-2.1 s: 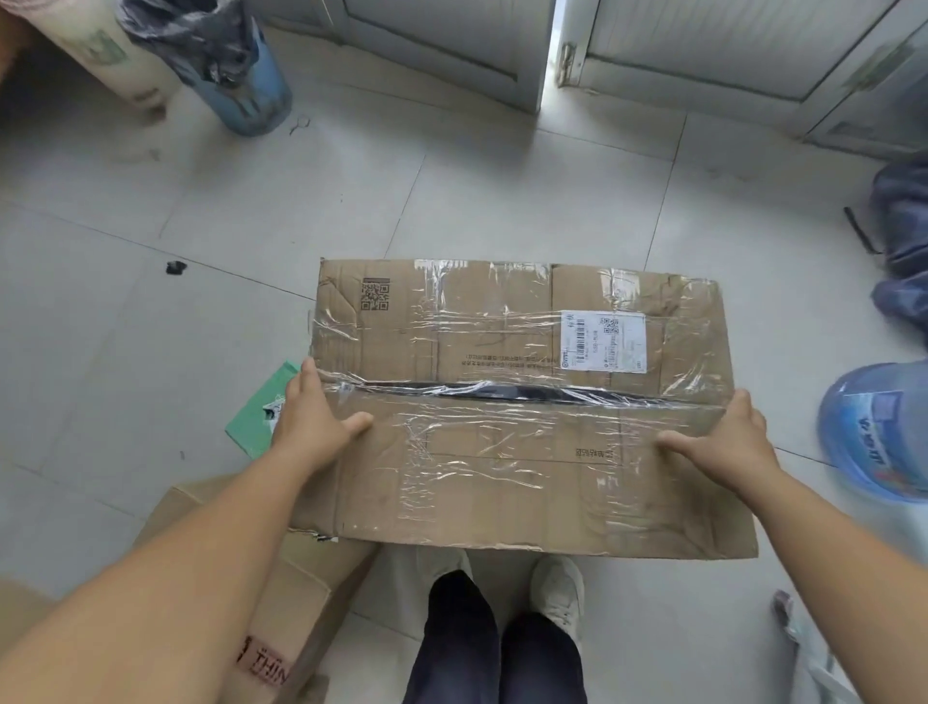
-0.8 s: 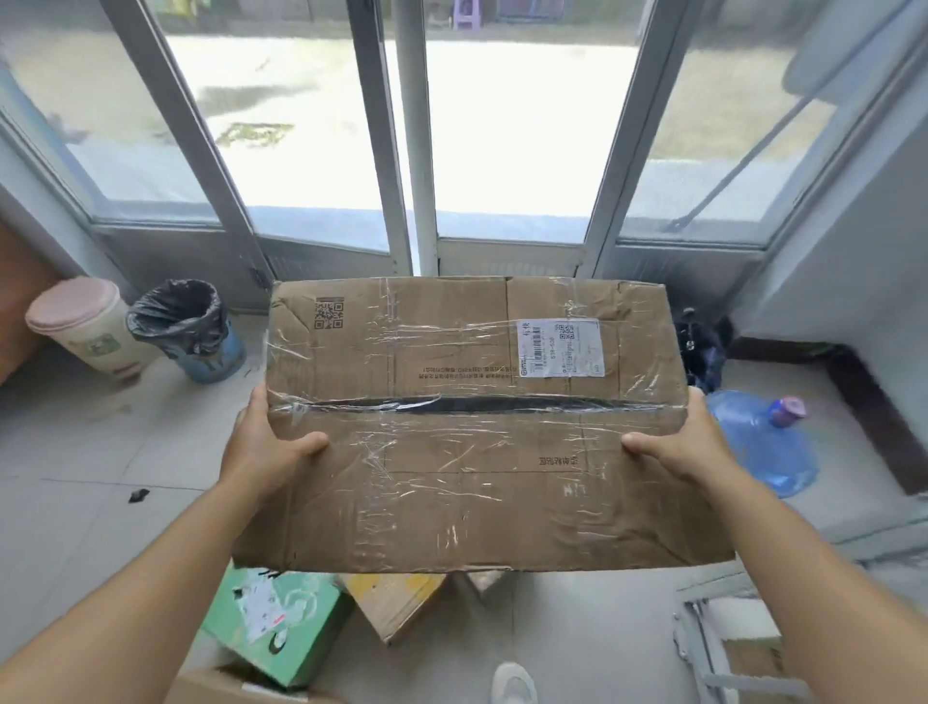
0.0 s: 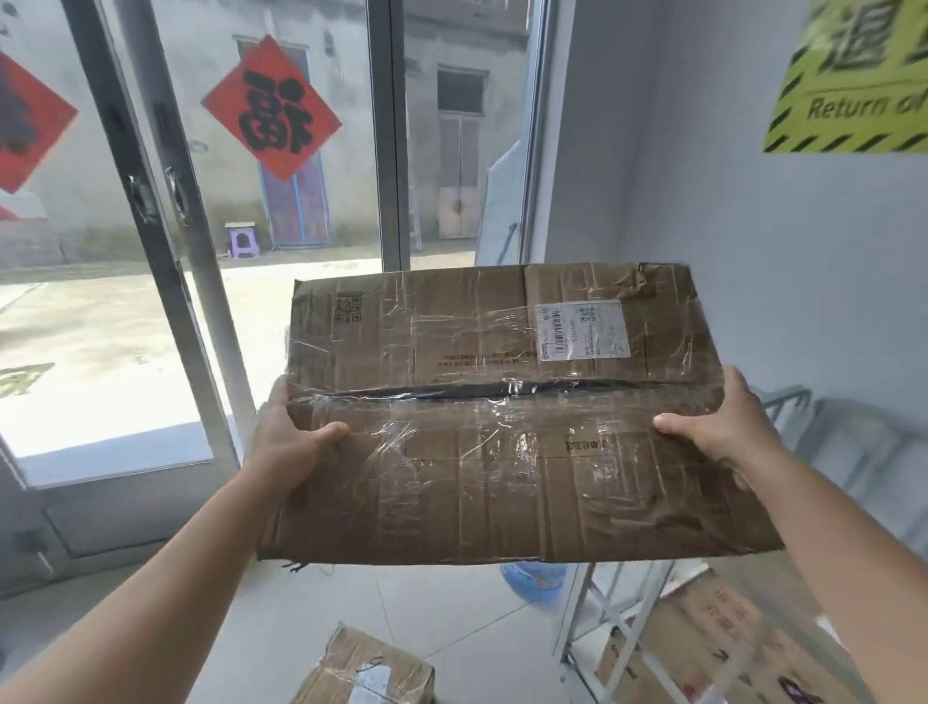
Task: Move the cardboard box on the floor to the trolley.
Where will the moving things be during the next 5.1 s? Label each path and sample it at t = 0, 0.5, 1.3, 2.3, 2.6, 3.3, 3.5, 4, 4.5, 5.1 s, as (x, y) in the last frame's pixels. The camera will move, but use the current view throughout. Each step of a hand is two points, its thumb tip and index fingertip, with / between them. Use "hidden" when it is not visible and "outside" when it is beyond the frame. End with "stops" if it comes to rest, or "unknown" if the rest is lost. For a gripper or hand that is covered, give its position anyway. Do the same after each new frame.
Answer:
worn cardboard box wrapped in clear tape: (508, 409) (831, 443) outside outside outside outside outside outside stops
left hand: (348, 428)/(308, 385) (608, 414)/(559, 356) outside outside outside outside outside outside outside outside
right hand: (649, 418)/(705, 377) outside unknown

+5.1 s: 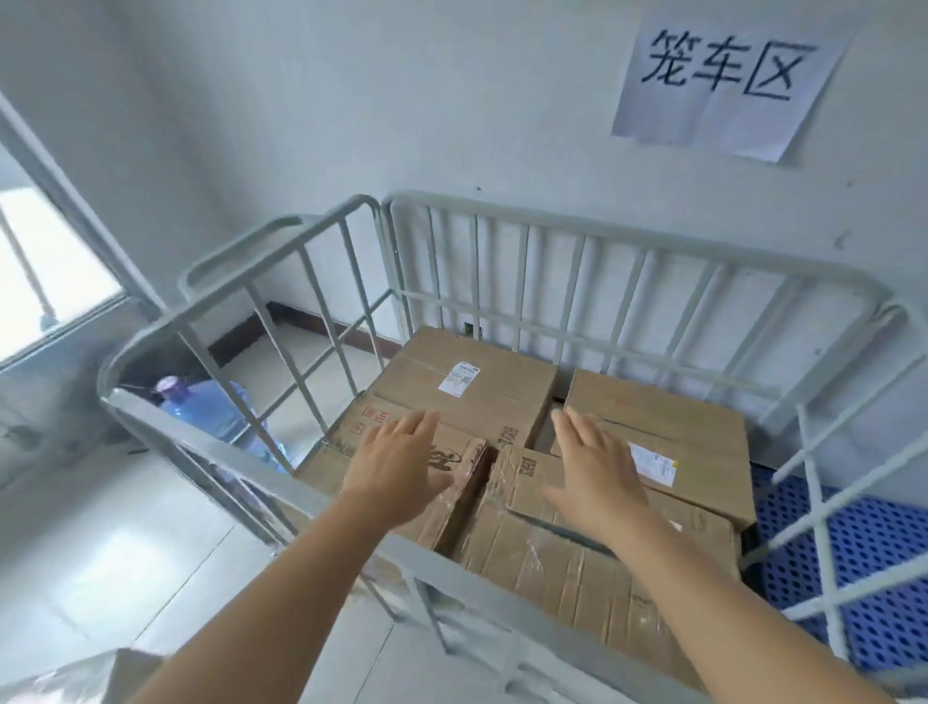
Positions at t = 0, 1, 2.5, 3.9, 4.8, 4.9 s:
left hand: (457, 469)/(440, 395) outside unknown
right hand: (534, 477)/(555, 400) outside unknown

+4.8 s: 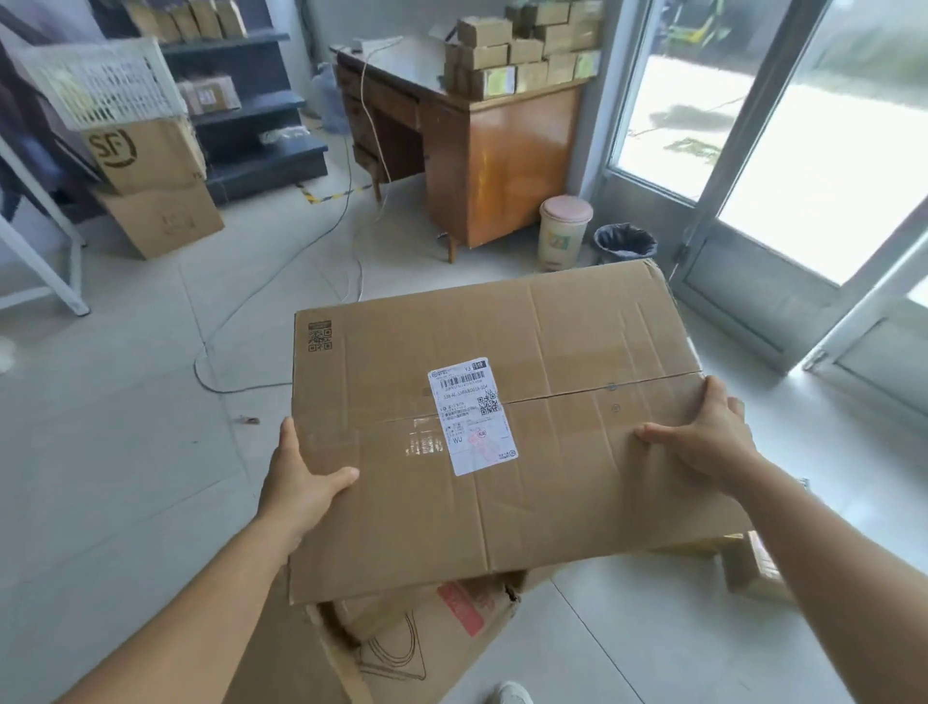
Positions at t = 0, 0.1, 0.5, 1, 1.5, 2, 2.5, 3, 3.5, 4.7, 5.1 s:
large cardboard box with white shipping label: (500, 425) (531, 426) (760, 442) hidden hidden hidden hidden hidden hidden hidden hidden
left hand: (357, 466)/(284, 413) (367, 454)/(296, 393) (516, 409)/(475, 326) outside unknown
right hand: (633, 427)/(702, 381) (673, 438)/(754, 391) outside unknown

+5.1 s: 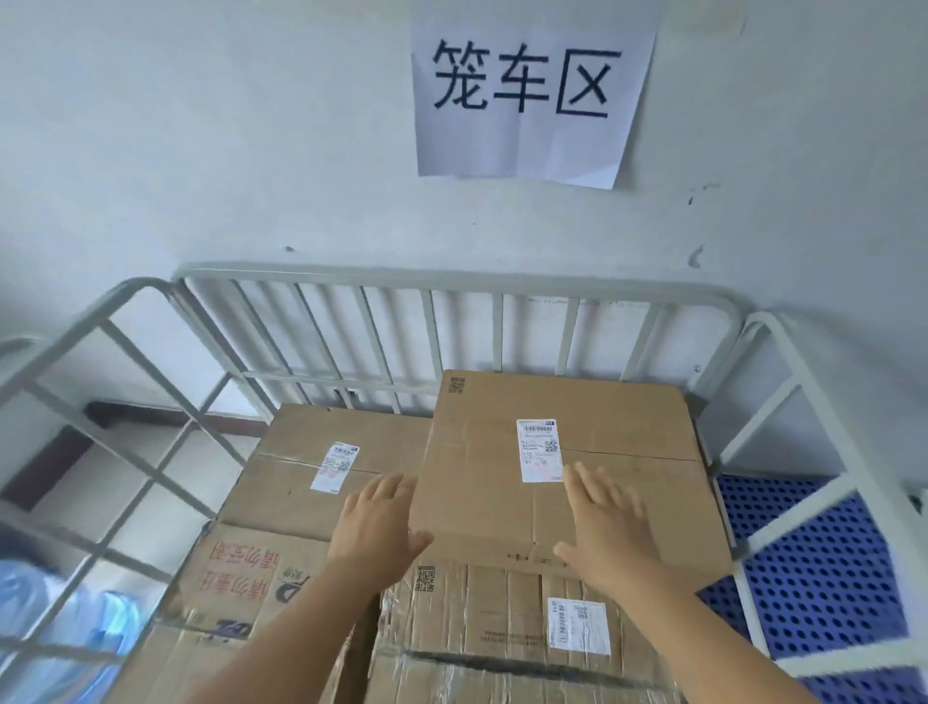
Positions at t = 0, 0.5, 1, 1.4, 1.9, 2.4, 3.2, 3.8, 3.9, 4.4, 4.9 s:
left hand: (435, 520)/(414, 461) outside/(20, 701) unknown
right hand: (553, 531)/(568, 453) outside/(243, 598) outside unknown

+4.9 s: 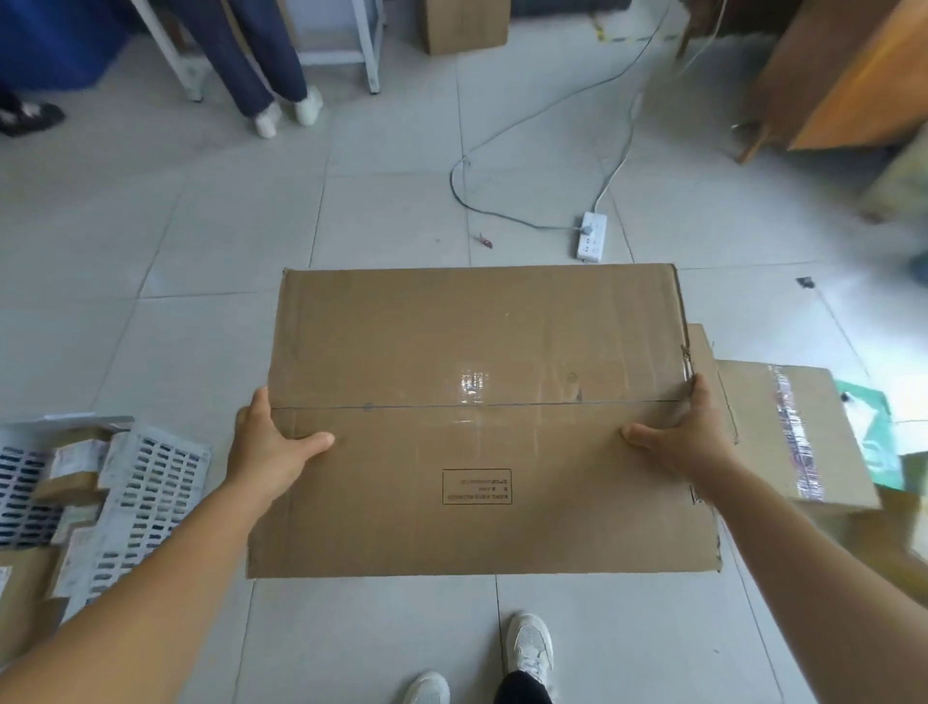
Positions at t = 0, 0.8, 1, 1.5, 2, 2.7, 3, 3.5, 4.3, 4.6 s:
large cardboard box with small rectangular stamp: (481, 418) outside outside hidden hidden hidden hidden hidden hidden hidden
left hand: (330, 433)/(260, 384) (676, 382)/(616, 246) outside unknown
right hand: (625, 426)/(697, 373) outside unknown

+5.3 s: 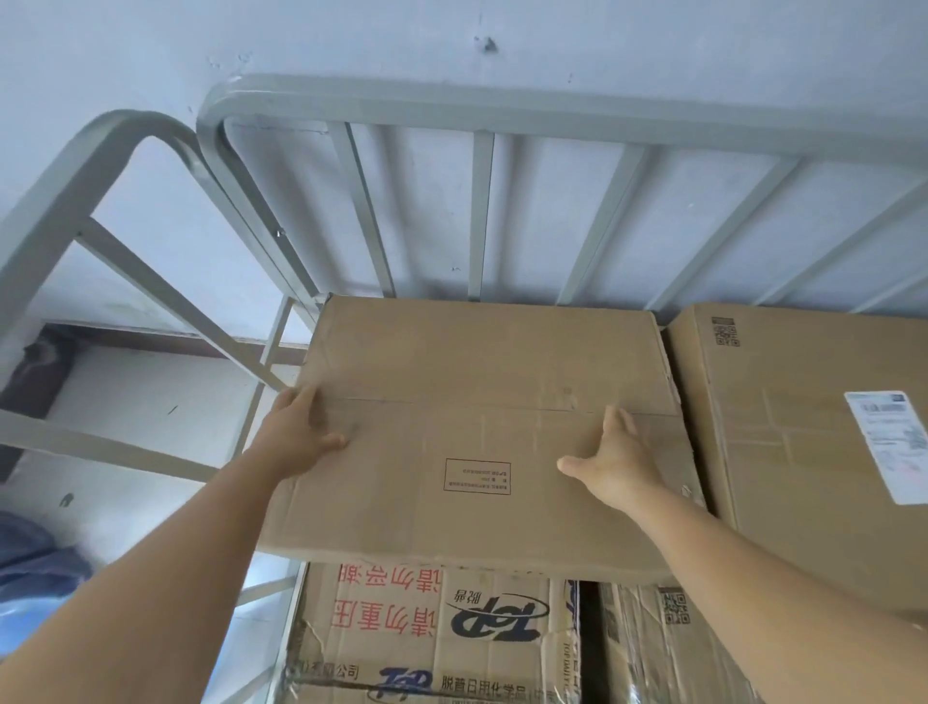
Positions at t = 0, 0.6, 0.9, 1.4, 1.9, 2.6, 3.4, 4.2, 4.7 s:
large cardboard box with small rectangular stamp: (486, 428) (476, 418) (474, 416) (467, 421) (467, 421) (467, 421) hidden hidden hidden
left hand: (348, 439)/(317, 388) (405, 544)/(432, 444) (403, 537)/(433, 455) (432, 558)/(429, 459) outside unknown
right hand: (562, 456)/(616, 401) (537, 556)/(519, 450) (538, 554)/(521, 452) (547, 568)/(544, 455) outside/(530, 645) unknown

